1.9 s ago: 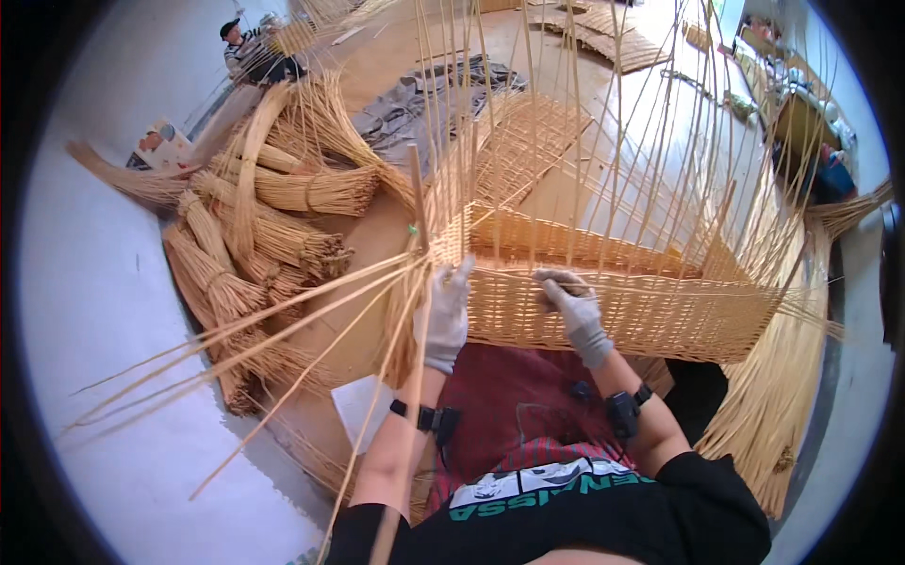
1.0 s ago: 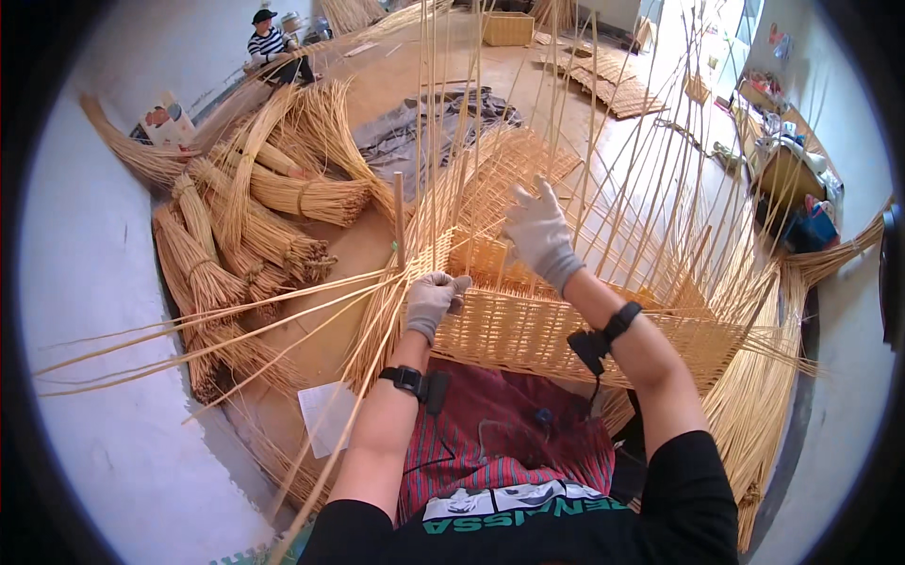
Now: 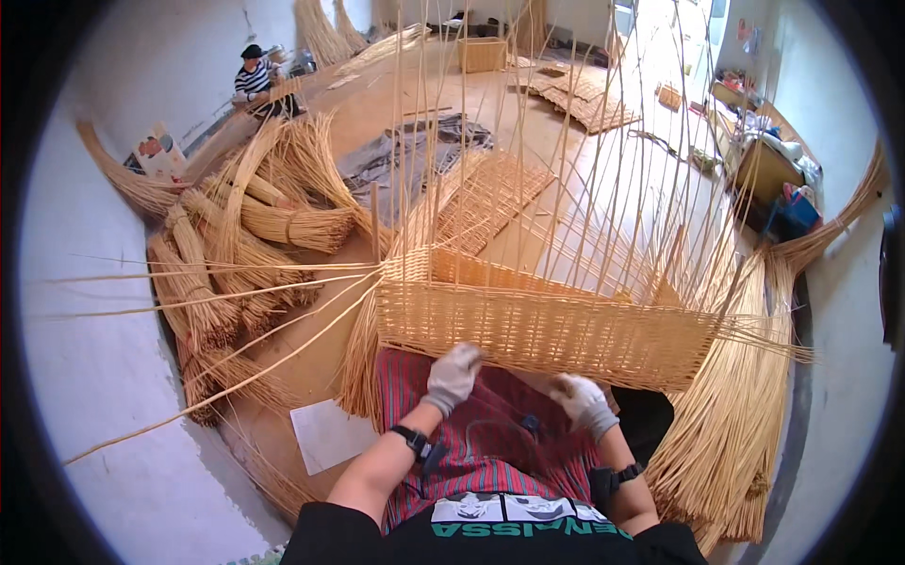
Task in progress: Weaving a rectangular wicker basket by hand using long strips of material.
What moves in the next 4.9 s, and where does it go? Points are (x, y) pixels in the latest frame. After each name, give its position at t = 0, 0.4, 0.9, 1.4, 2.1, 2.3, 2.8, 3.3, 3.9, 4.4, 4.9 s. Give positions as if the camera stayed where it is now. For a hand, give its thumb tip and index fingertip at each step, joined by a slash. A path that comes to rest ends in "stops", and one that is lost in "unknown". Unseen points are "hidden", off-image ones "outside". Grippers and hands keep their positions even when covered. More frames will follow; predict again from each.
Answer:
rectangular wicker basket: (544, 318) (532, 317) (531, 313) (544, 317) (564, 315) (564, 319) (558, 317) (533, 324) (520, 312) (509, 309) (522, 317)
long wicker strip: (544, 379) (537, 327) (553, 288) (543, 273) (645, 311) (644, 294) (681, 310) hidden hidden hidden hidden
long wicker strip: hidden hidden hidden hidden hidden hidden hidden hidden (335, 374) (482, 298) (474, 287)
left hand: (481, 365)/(483, 349) (466, 317)/(472, 276) (465, 304)/(481, 281) (528, 292)/(513, 292) (594, 321)/(612, 293) (602, 332)/(622, 302) (642, 343)/(652, 311) (377, 295)/(375, 296) (360, 293)/(368, 283) (398, 300)/(395, 278) (397, 283)/(393, 273)
right hand: (553, 395)/(556, 385) (533, 352)/(546, 320) (552, 265)/(559, 252) (558, 254)/(560, 224) (650, 300)/(657, 290) (653, 293)/(658, 271) (684, 298)/(689, 271) (433, 356)/(421, 350) (344, 348)/(347, 340) (473, 305)/(467, 302) (475, 260)/(479, 243)

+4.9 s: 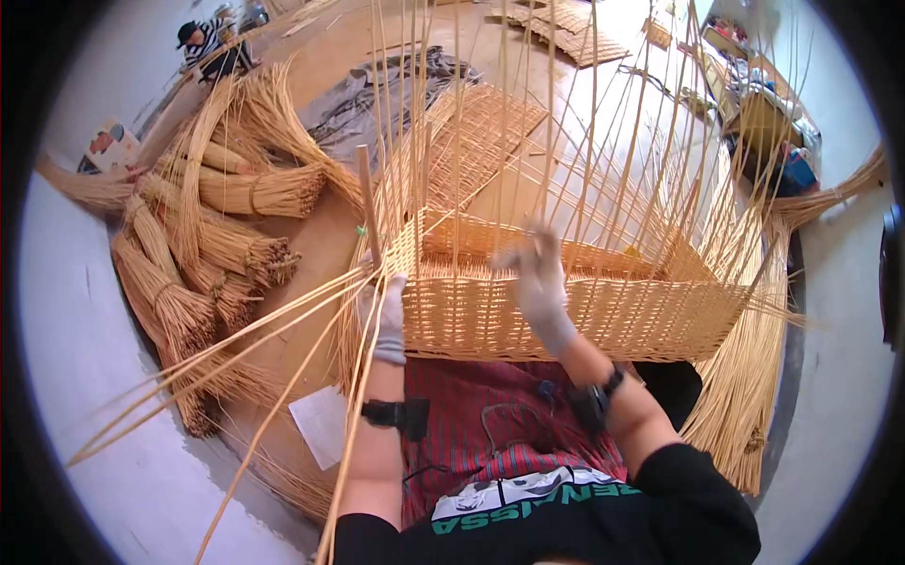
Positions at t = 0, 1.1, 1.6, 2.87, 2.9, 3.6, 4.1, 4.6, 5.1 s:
rectangular wicker basket: (559, 299) (579, 302) (582, 304) (600, 302) (601, 303) (564, 300) (557, 300) (560, 304) (567, 302)
long wicker strip: (502, 268) (458, 197) (561, 255) (713, 285) (713, 285) hidden hidden hidden hidden
long wicker strip: hidden hidden hidden hidden hidden (360, 414) (368, 423) (588, 343) (402, 430)
left hand: (399, 268)/(391, 254) (453, 268)/(441, 270) (530, 305)/(549, 268) (680, 321)/(693, 284) (678, 322)/(692, 284) (373, 292)/(367, 284) (397, 320)/(384, 304) (412, 317)/(412, 304) (442, 314)/(439, 261)
right hand: (505, 237)/(506, 213) (491, 165)/(480, 136) (582, 234)/(588, 203) (714, 276)/(716, 257) (715, 276)/(717, 256) (405, 380)/(382, 370) (414, 398)/(389, 376) (495, 306)/(488, 289) (458, 187)/(459, 149)

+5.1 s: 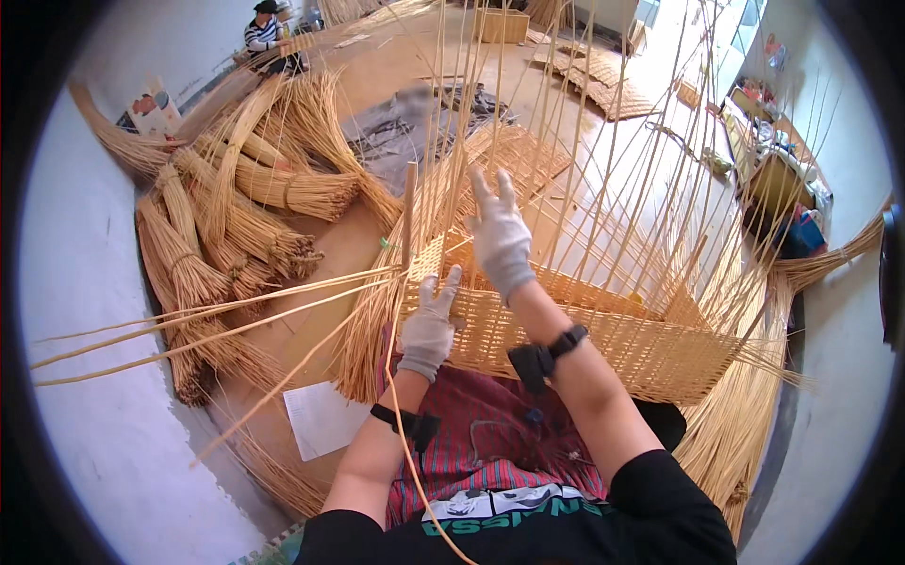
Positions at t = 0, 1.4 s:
long wicker strip: (399, 417) (595, 290)
left hand: (452, 321)/(458, 272) (562, 340)/(582, 300)
right hand: (484, 209)/(490, 177) (609, 279)/(622, 253)

